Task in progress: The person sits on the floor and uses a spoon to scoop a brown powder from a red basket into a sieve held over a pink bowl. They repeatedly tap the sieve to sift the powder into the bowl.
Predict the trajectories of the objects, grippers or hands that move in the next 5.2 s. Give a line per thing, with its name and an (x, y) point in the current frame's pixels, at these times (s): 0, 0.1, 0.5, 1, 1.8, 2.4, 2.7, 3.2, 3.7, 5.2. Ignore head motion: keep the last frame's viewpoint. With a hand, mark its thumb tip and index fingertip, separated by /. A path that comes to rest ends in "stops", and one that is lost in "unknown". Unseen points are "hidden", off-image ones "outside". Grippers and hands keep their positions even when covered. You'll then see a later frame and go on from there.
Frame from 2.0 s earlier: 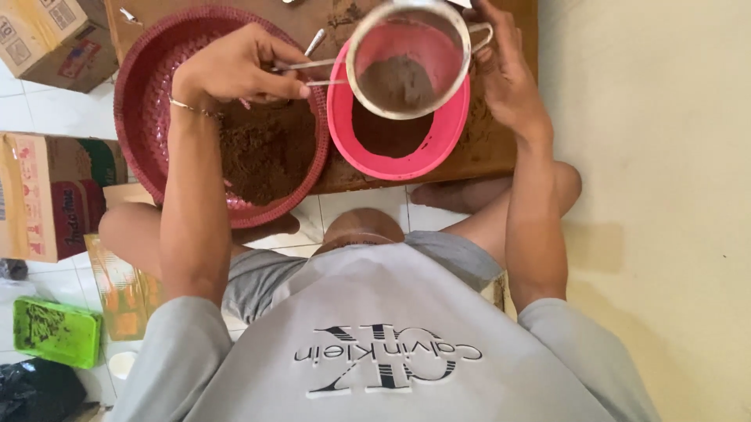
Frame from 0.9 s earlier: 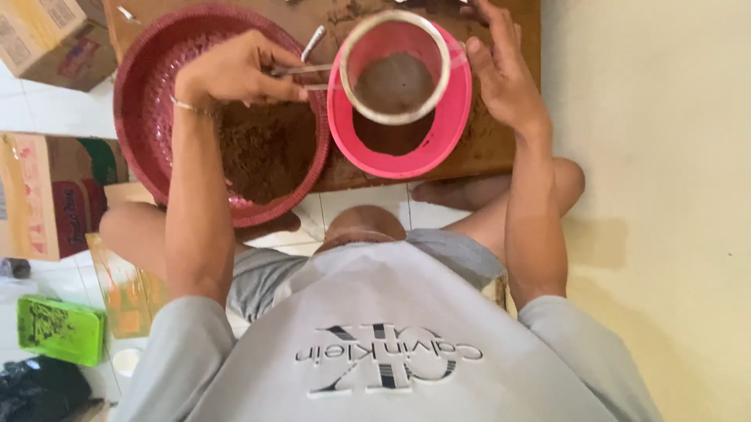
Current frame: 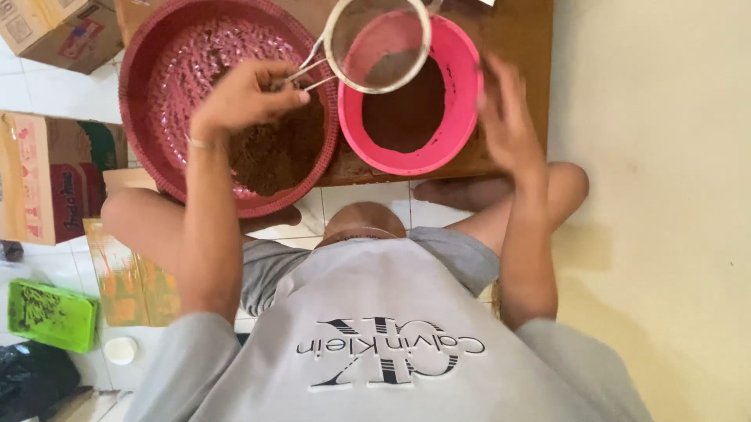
metal mesh sieve: (375, 42) (340, 43) (257, 80) (147, 113) (133, 112) (129, 109) stops
metal spoon: (313, 53) (313, 53) (313, 53) (308, 61) (301, 47) (236, 26) (228, 27) (272, 92) (237, 42) (250, 58)
left hand: (302, 102)/(299, 101) (296, 118)/(301, 102) (262, 170)/(250, 151) (174, 187)/(170, 177) (162, 185)/(162, 171) (162, 181)/(162, 170) (161, 180)/(163, 168) stops
right hand: (476, 94)/(487, 58) (446, 165)/(451, 131) (344, 239)/(340, 212) (301, 81)/(291, 44) (298, 29)/(307, 22) (236, 43)/(209, 19) (235, 49)/(204, 29) (277, 91)/(246, 88) (235, 46)/(209, 38) (249, 66)/(225, 59)

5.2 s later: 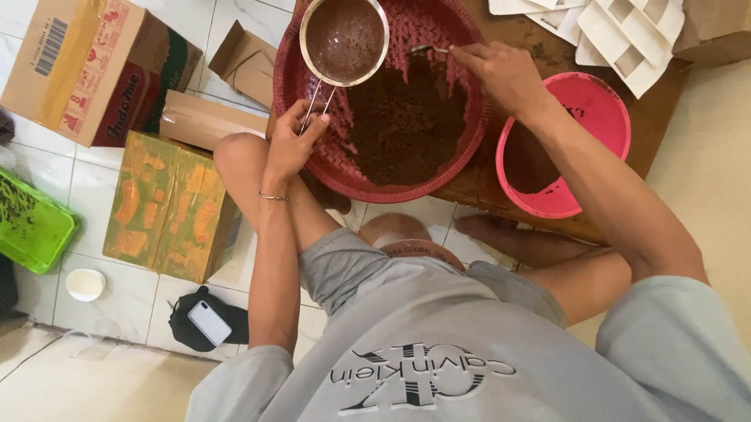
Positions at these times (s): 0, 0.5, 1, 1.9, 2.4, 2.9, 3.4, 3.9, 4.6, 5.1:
metal mesh sieve: (344, 39) (344, 39) (347, 43) (349, 41) (345, 39) (348, 42) (346, 42) (348, 40) (350, 41) (391, 71)
metal spoon: (435, 49) (441, 75) (446, 86) (448, 79) (445, 32) (460, 108) (447, 43) (449, 77) (448, 93) (439, 58)
left hand: (325, 118)/(326, 109) (324, 118)/(325, 107) (327, 119)/(327, 109) (326, 119)/(327, 109) (324, 117)/(325, 107) (325, 119)/(324, 107) (325, 118)/(326, 108) (326, 117)/(327, 106) (329, 117)/(330, 107) (347, 137)/(349, 125)
right hand: (475, 66)/(455, 48) (481, 80)/(454, 70) (482, 108)/(465, 84) (487, 84)/(463, 70) (474, 50)/(462, 26) (494, 126)/(482, 105) (477, 62)/(465, 39) (492, 102)/(471, 71) (488, 106)/(456, 94) (481, 87)/(456, 61)

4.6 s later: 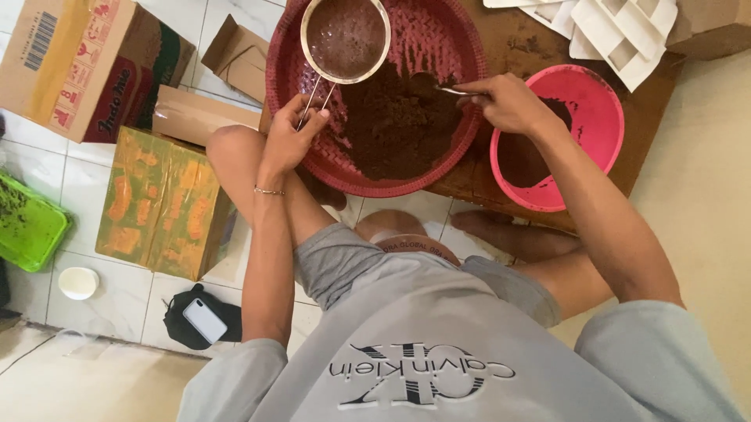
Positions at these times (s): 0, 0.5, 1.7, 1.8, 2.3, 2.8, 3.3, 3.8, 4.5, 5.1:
metal mesh sieve: (345, 36) (386, 67) (380, 63) (380, 63) (381, 63) (397, 84) (398, 82) (397, 65) (404, 80) (382, 59)
metal spoon: (445, 89) (435, 52) (463, 114) (460, 135) (462, 149) (475, 109) (465, 107) (471, 146) (469, 155) (475, 151)
left hand: (325, 114)/(325, 104) (343, 134)/(345, 122) (341, 132)/(342, 117) (342, 132)/(341, 117) (338, 133)/(339, 117) (348, 142)/(350, 127) (350, 141)/(353, 127) (349, 138)/(351, 122) (356, 145)/(360, 131) (342, 129)/(348, 119)
right hand: (485, 101)/(453, 90) (478, 83)/(452, 56) (474, 151)/(470, 124) (466, 165)/(463, 140) (448, 182)/(458, 170) (470, 149)/(462, 131) (469, 146)/(455, 134) (469, 178)/(458, 169) (453, 185)/(459, 166) (464, 182)/(453, 175)

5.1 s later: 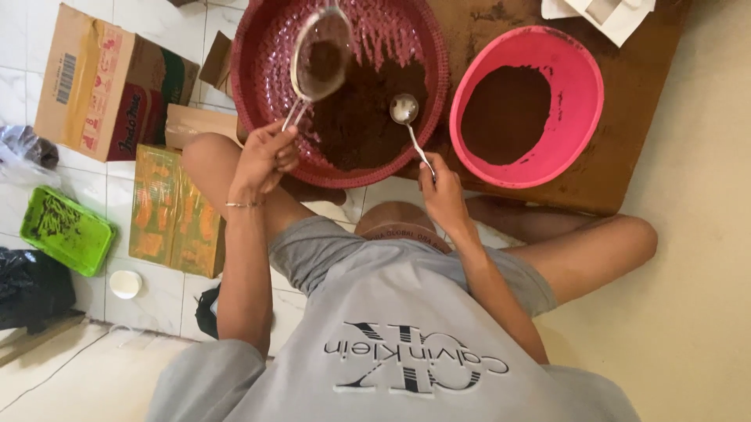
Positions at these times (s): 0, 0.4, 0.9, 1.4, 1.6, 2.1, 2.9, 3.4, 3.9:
metal mesh sieve: (320, 55) (341, 67) (338, 62) (331, 57) (349, 43) (520, 63) (563, 67) (559, 73) (555, 47)
metal spoon: (412, 132) (389, 84) (398, 89) (431, 103) (427, 141) (441, 140) stops
left hand: (293, 129)/(300, 119) (309, 138)/(313, 124) (310, 138)/(308, 121) (304, 133)/(305, 117) (320, 126)/(315, 106) (422, 101)/(428, 90) (459, 74)/(455, 74) (453, 80)/(460, 71) (452, 62)/(458, 60)
right hand: (423, 167)/(414, 161) (422, 126)/(408, 110) (428, 139)/(416, 118) (449, 148)/(439, 131) (427, 178)/(446, 151) (600, 117)/(630, 69) (651, 80)/(643, 40) (648, 73)/(646, 39) (648, 80)/(642, 41)

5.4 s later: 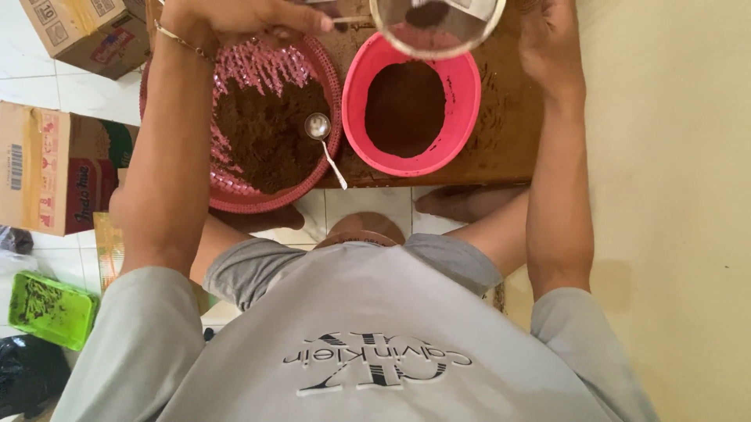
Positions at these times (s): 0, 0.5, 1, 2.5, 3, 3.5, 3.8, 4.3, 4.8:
metal mesh sieve: (435, 12) outside (454, 5) (462, 17) (454, 29) (421, 32) (347, 51) (220, 74) (138, 92)
metal spoon: (326, 150) (326, 150) (326, 150) (326, 150) (326, 150) (326, 150) (326, 150) (321, 154) (288, 128)
left hand: (325, 26)/(309, 34) (333, 9)/(312, 15) (336, 14)/(308, 15) (347, 18)/(337, 23) (336, 33)/(358, 25) (308, 43)/(316, 48) (274, 96)/(276, 99) (191, 131)/(194, 139) (134, 136)/(148, 134)

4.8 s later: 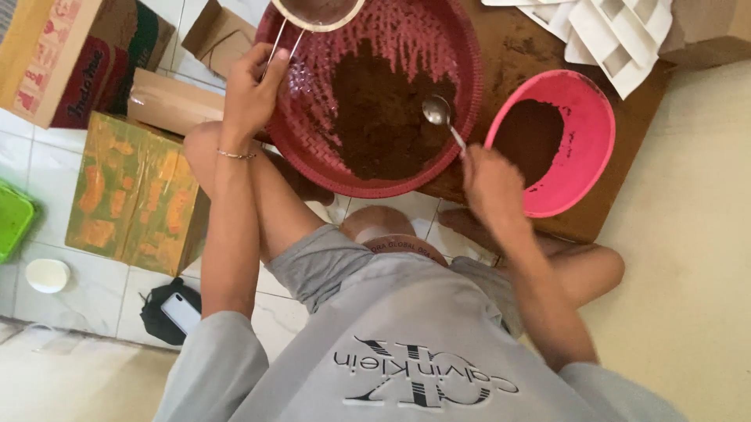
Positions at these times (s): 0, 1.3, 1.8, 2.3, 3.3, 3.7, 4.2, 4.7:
metal mesh sieve: (315, 8) (352, 20) (363, 28) (348, 20) (352, 26) (354, 31) stops
metal spoon: (449, 127) (418, 32) (405, 15) (408, 96) (406, 65) (426, 35) (418, 39) (408, 58)
left hand: (282, 54)/(291, 57) (303, 74)/(303, 74) (312, 81)/(306, 84) (302, 70)/(302, 75) (298, 87)/(301, 89) stops
right hand: (464, 154)/(472, 161) (458, 50)/(453, 73) (438, 37)/(436, 62) (443, 111)/(439, 97) (437, 84)/(425, 70) (459, 83)/(448, 58) (451, 86)/(439, 66) (447, 94)/(434, 71)

